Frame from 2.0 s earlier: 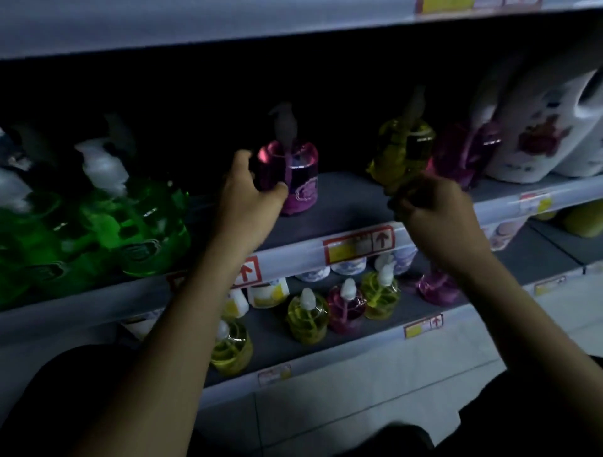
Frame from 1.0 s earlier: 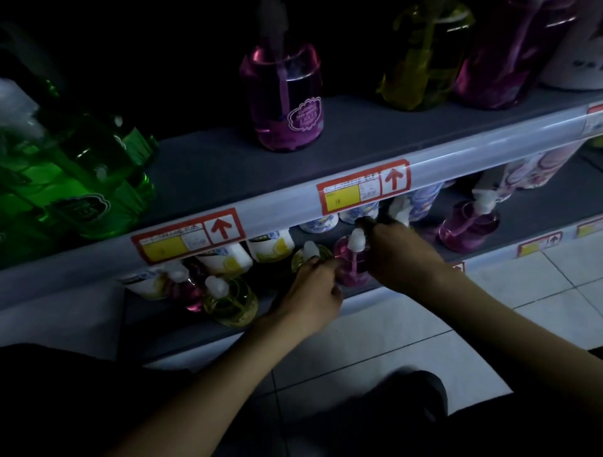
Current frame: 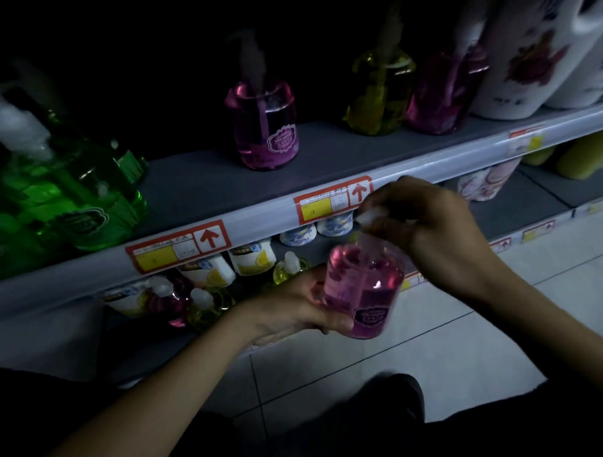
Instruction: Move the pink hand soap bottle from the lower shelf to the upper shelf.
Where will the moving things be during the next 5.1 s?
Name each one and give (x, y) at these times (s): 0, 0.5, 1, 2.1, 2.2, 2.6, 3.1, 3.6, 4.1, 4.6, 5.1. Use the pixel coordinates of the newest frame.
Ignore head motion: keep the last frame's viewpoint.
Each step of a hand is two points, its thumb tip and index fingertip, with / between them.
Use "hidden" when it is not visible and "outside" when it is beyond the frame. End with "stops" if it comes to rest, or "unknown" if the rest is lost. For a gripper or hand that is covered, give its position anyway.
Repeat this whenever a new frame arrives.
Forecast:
pink hand soap pump bottle: (363, 286) (348, 155) (344, 105) (333, 116) stops
yellow hand soap pump bottle: (210, 309) (210, 309) (210, 309) (210, 309) (210, 309) (205, 314) (207, 315) (240, 315) (279, 137) hidden outside
left hand: (352, 330)/(366, 287) (361, 194)/(353, 174) (266, 120)/(241, 88) (226, 286)/(233, 296) (237, 329)/(234, 337) (208, 317)/(212, 305) (194, 315)/(192, 300) (235, 352)/(227, 289) (243, 171)/(198, 48) unknown
right hand: (357, 222)/(359, 219) (358, 137)/(348, 73) (325, 81)/(364, 49) (271, 242)/(259, 248) (258, 293)/(255, 301) (235, 305)/(232, 285) (200, 326)/(206, 289) (233, 359)/(235, 269) unknown

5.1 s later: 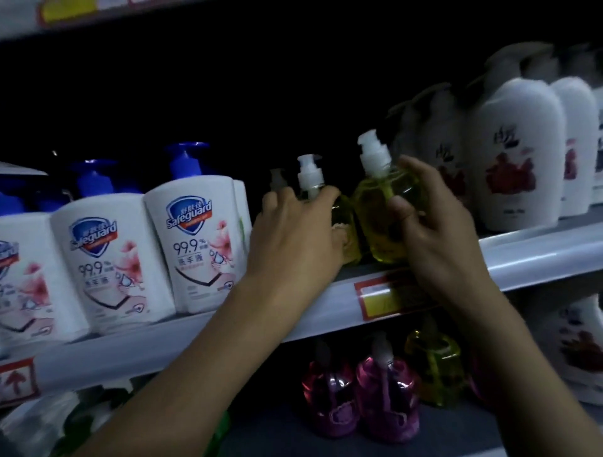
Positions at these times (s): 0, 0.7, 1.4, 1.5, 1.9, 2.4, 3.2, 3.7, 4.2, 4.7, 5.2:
yellow hand soap pump bottle: (391, 215) (345, 228) (344, 214) (344, 214) (344, 214) (344, 214) hidden hidden hidden hidden hidden
pink hand soap pump bottle: (331, 396) (331, 396) (331, 396) (331, 396) (331, 396) (331, 396) (331, 396) (331, 396) (331, 396) (331, 396) (322, 411)
pink hand soap pump bottle: (413, 203) (413, 203) (418, 213) (420, 209) (479, 159) (447, 399) (275, 428) (265, 428) (264, 386) (256, 382) (256, 382)
yellow hand soap pump bottle: (334, 226) (286, 229) (278, 241) (278, 241) (278, 241) (278, 241) hidden hidden hidden hidden hidden
left hand: (339, 225)/(335, 183) (306, 231)/(294, 182) (396, 232)/(396, 231) (396, 232)/(395, 228) (403, 220)/(389, 169) (386, 431)/(380, 353) outside/(243, 401) outside/(219, 423) outside/(202, 417) (266, 424)/(268, 373) (287, 437)/(287, 375)
right hand: (395, 198)/(400, 154) (353, 202)/(348, 170) (391, 198)/(427, 162) (393, 202)/(429, 161) (445, 172)/(501, 94) (440, 453)/(445, 324) (266, 449)/(268, 379) outside/(258, 380) (250, 412)/(261, 388) (329, 399)/(328, 369) (352, 410)/(331, 367)

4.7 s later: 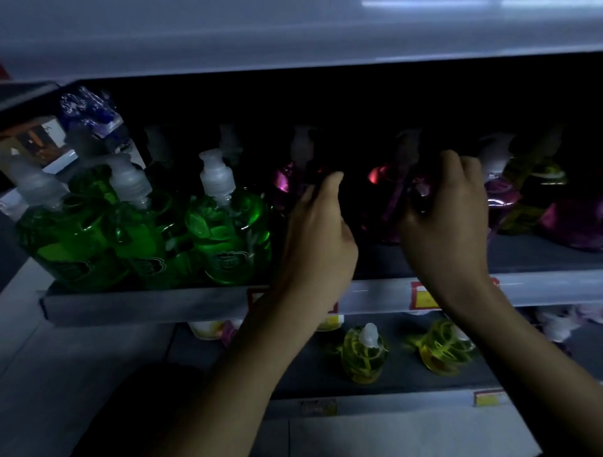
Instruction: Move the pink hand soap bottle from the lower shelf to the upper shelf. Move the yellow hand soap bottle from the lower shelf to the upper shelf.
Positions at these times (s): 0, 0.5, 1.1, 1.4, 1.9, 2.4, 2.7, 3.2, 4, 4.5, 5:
pink hand soap pump bottle: (497, 203) (497, 203) (497, 203) (497, 203) (497, 203) (430, 202) (366, 193) (352, 186) stops
pink hand soap pump bottle: (394, 203) (391, 217) (336, 233) (306, 232) (299, 232) stops
pink hand soap pump bottle: (575, 217) (575, 217) (575, 217) (575, 217) (575, 217) (575, 217) (575, 217) (575, 217) outside (561, 222) (418, 228)
left hand: (337, 216)/(343, 162) (353, 233)/(362, 171) (332, 290)/(320, 213) (300, 295)/(289, 223) (393, 247)/(416, 197) (418, 247)/(416, 181) (383, 254)/(372, 197) (418, 260)/(444, 225) (559, 234)/(591, 205) (545, 242)/(553, 195) (420, 268)/(418, 200)
right hand: (413, 203)/(419, 171) (435, 218)/(424, 170) (344, 266)/(360, 190) (306, 261)/(329, 185) (504, 207)/(518, 168) (424, 223)/(455, 174) (371, 209)/(388, 180) (487, 184)/(482, 170) (580, 224)/outside (580, 261)/outside (440, 253)/(443, 185)

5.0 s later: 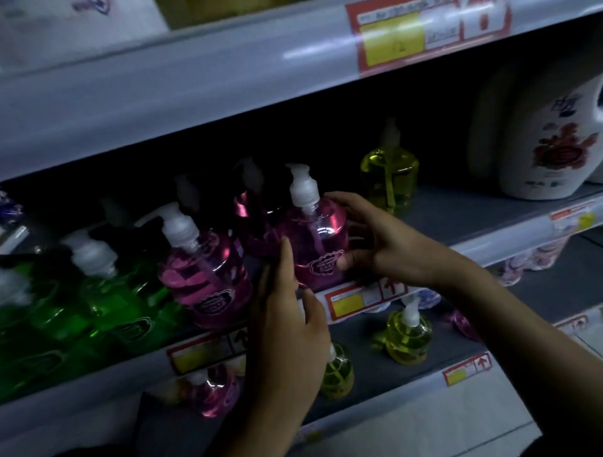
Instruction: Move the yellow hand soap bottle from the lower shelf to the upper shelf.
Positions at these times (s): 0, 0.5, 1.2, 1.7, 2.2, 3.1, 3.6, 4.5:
pink hand soap pump bottle: (316, 242) (269, 259) (272, 252) stops
yellow hand soap pump bottle: (389, 179) (389, 179) (389, 179) (381, 183) (399, 199) (564, 156) outside outside
left hand: (311, 284)/(286, 225) (280, 321)/(260, 253) (296, 290)/(304, 249) (369, 206)/(369, 186) (398, 228)/(392, 193) outside/(565, 129) unknown
right hand: (336, 261)/(324, 198) (283, 235)/(278, 197) (372, 173)/(366, 162) (445, 192)/(434, 165) (419, 214)/(408, 178) outside/(561, 111) outside unknown

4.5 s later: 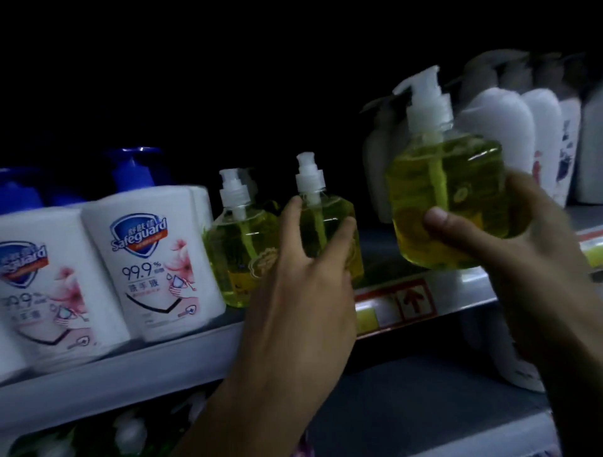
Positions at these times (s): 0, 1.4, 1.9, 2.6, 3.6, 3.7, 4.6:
yellow hand soap pump bottle: (325, 236) (311, 198) (297, 212) stops
yellow hand soap pump bottle: (448, 198) (366, 206) (366, 223) hidden hidden hidden hidden
left hand: (354, 267)/(363, 198) (329, 235)/(324, 188) (336, 234)/(334, 189) outside outside outside outside
right hand: (431, 216)/(453, 173) (364, 223)/(353, 175) (367, 221)/(360, 189) outside outside outside outside

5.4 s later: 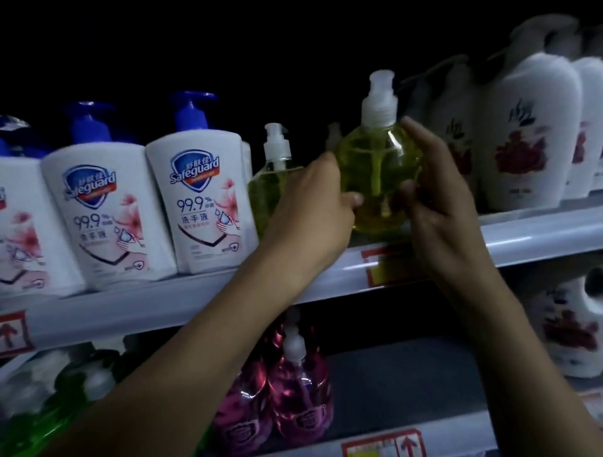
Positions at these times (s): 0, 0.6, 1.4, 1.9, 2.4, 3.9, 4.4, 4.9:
yellow hand soap pump bottle: (379, 177) (367, 196) (356, 195) stops
yellow hand soap pump bottle: outside outside outside outside outside outside (475, 146) (449, 180)
left hand: (363, 193)/(355, 181) (292, 200)/(305, 165) (311, 233)/(316, 187) outside outside outside (455, 208)/(429, 122) (441, 168)/(432, 151)
right hand: (405, 186)/(399, 122) (360, 207)/(375, 132) (375, 224)/(382, 176) outside outside outside/(422, 433) (510, 180)/(515, 94) (472, 175)/(471, 130)

